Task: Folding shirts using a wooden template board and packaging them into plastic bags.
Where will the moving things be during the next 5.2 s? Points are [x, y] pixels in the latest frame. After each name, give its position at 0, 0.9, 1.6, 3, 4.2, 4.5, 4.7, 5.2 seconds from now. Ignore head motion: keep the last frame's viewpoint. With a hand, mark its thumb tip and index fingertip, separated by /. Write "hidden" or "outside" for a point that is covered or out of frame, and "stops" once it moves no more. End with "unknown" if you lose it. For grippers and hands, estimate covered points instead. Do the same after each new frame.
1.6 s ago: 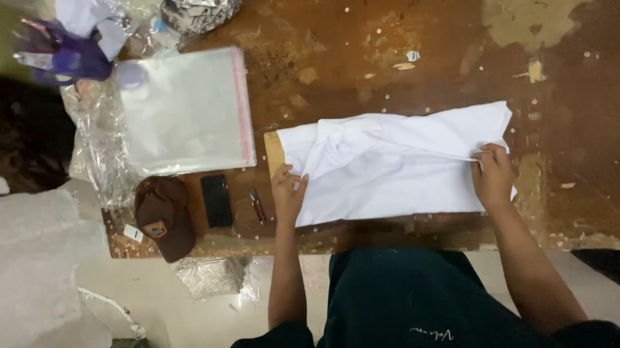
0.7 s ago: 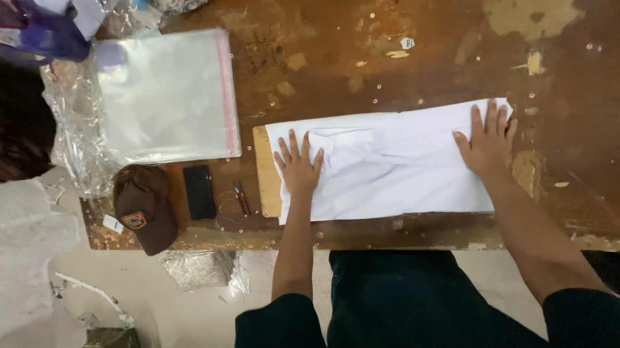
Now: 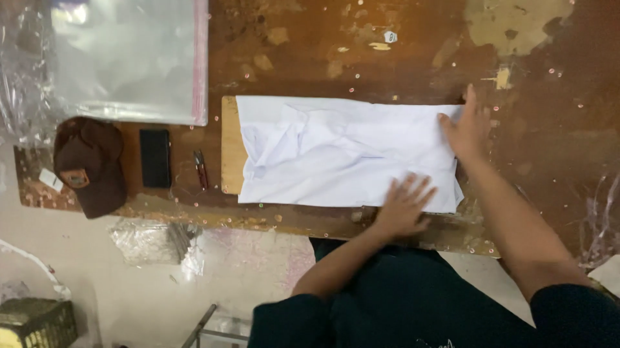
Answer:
white shirt: [349, 153] [274, 161] [286, 160] [339, 132] [348, 117] [353, 119] [351, 118] [331, 137]
wooden template board: [232, 145] [232, 145] [260, 112] [325, 194] [387, 186] [446, 229] [491, 203] [494, 106]
left hand: [429, 218]/[439, 187] [236, 203]/[245, 200] [230, 179]/[224, 181] [311, 181]/[303, 177] [312, 166]/[316, 169] [318, 167]/[314, 168] [320, 167]/[312, 169] [301, 185]/[299, 185]
right hand: [442, 116]/[472, 88] [248, 124]/[243, 107] [308, 122]/[318, 110] [397, 147]/[403, 145] [391, 211]/[389, 215] [491, 271]/[485, 273] [504, 259]/[505, 252] [381, 132]/[396, 118]

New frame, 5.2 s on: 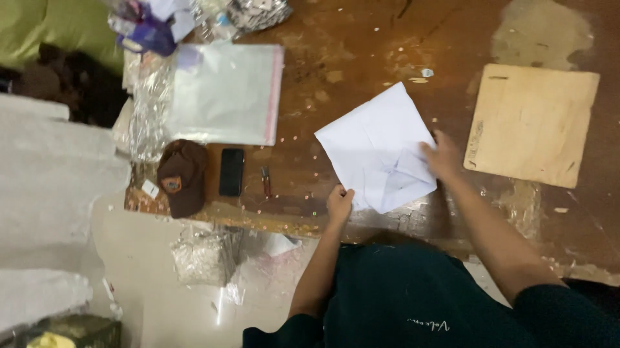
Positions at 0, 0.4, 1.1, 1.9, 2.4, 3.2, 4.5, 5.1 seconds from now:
white shirt: [378, 150] [380, 184] [363, 171] [360, 170] [397, 177] [453, 196] [405, 143] [400, 158]
clear plastic bag: hidden hidden hidden [219, 85] [301, 142] [336, 150] [397, 145] [397, 154]
left hand: [351, 192]/[348, 193] [344, 212]/[339, 202] [380, 215]/[381, 204] [256, 115]/[255, 115] [331, 169]/[328, 170] [388, 183]/[393, 169] [443, 238]/[456, 215] [367, 178]/[340, 172]
right hand: [423, 143]/[436, 133] [410, 192]/[416, 187] [359, 179]/[366, 180] [357, 169]/[366, 176] [394, 181]/[399, 188] [454, 210]/[455, 202] [401, 168]/[407, 160] [386, 200]/[380, 183]

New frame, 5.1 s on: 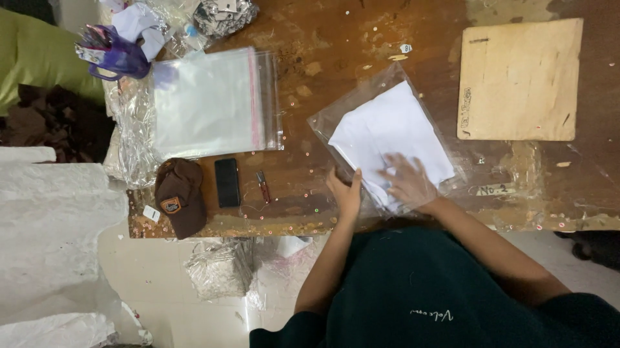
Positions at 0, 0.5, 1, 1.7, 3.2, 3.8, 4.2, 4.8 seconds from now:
white shirt: [389, 143] [378, 135] [415, 124] [418, 130] [434, 140] [397, 135] [399, 134] [405, 137]
clear plastic bag: [386, 140] [372, 133] [416, 118] [416, 121] [431, 129] [396, 125] [397, 124] [403, 127]
left hand: [360, 169]/[332, 167] [377, 151]/[359, 137] [412, 195]/[427, 172] [428, 178]/[425, 173] [408, 193]/[425, 171] [414, 212]/[421, 206] [416, 210]/[415, 189] [417, 223]/[419, 198]
right hand: [383, 189]/[374, 172] [388, 186]/[389, 155] [439, 186]/[433, 186] [438, 167]/[442, 171] [441, 172]/[467, 149] [415, 176]/[408, 154] [412, 181]/[402, 166] [396, 183]/[408, 157]

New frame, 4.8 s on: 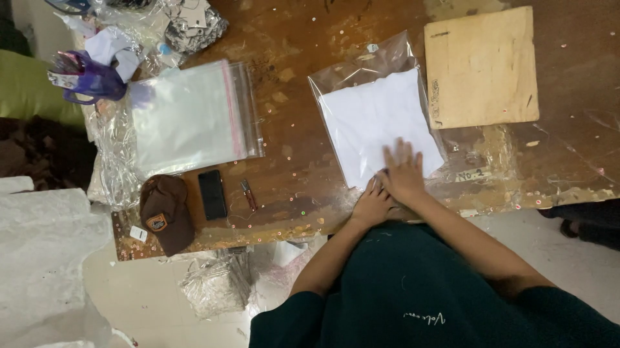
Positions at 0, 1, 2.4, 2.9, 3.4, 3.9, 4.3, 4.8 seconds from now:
white shirt: [380, 128] [371, 104] [367, 114] [367, 116] [357, 110] [354, 120] [349, 106] [353, 121]
clear plastic bag: [377, 118] [371, 106] [368, 118] [368, 120] [358, 114] [355, 121] [349, 106] [353, 120]
left hand: [401, 211]/[400, 186] [382, 200]/[383, 183] [329, 173]/[328, 172] [328, 176]/[329, 175] [316, 172]/[320, 171] [327, 195]/[331, 191] [323, 189]/[322, 184] [318, 173]/[315, 177]
right hand: [376, 174]/[385, 147] [356, 163]/[352, 146] [414, 218]/[412, 214] [436, 193]/[446, 187] [418, 152]/[419, 143] [411, 177]/[413, 175] [411, 159]/[413, 159] [414, 143]/[416, 150]

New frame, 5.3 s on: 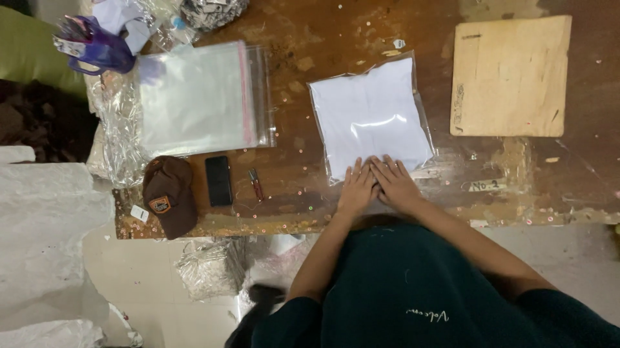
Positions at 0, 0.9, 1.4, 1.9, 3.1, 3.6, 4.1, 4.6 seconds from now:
white shirt: [370, 120] [368, 123] [378, 142] [381, 143] [383, 136] [381, 146] [377, 170] [392, 131]
clear plastic bag: [370, 119] [368, 123] [378, 142] [381, 143] [383, 136] [381, 146] [377, 170] [392, 131]
left hand: [379, 187]/[375, 165] [371, 160]/[366, 159] [385, 165]/[382, 156] [378, 151]/[374, 133] [379, 141]/[376, 123] [377, 154]/[372, 135] [371, 177]/[364, 158] [352, 188]/[349, 169]
right hand: [377, 190]/[370, 166] [387, 179]/[406, 155] [372, 208]/[383, 215] [380, 148]/[384, 131] [382, 140]/[385, 123] [380, 150]/[383, 133] [377, 174]/[376, 156] [419, 83]/[423, 76]

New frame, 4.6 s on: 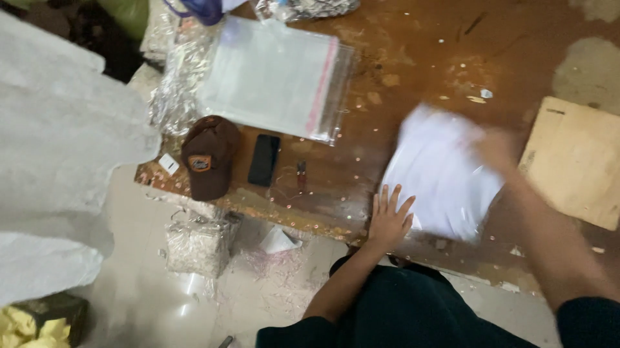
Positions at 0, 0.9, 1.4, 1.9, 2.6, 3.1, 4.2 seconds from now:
left hand: [412, 216]/[415, 196] outside outside outside outside outside outside
right hand: [489, 139]/[494, 133] [384, 339]/[365, 322] outside outside outside outside outside

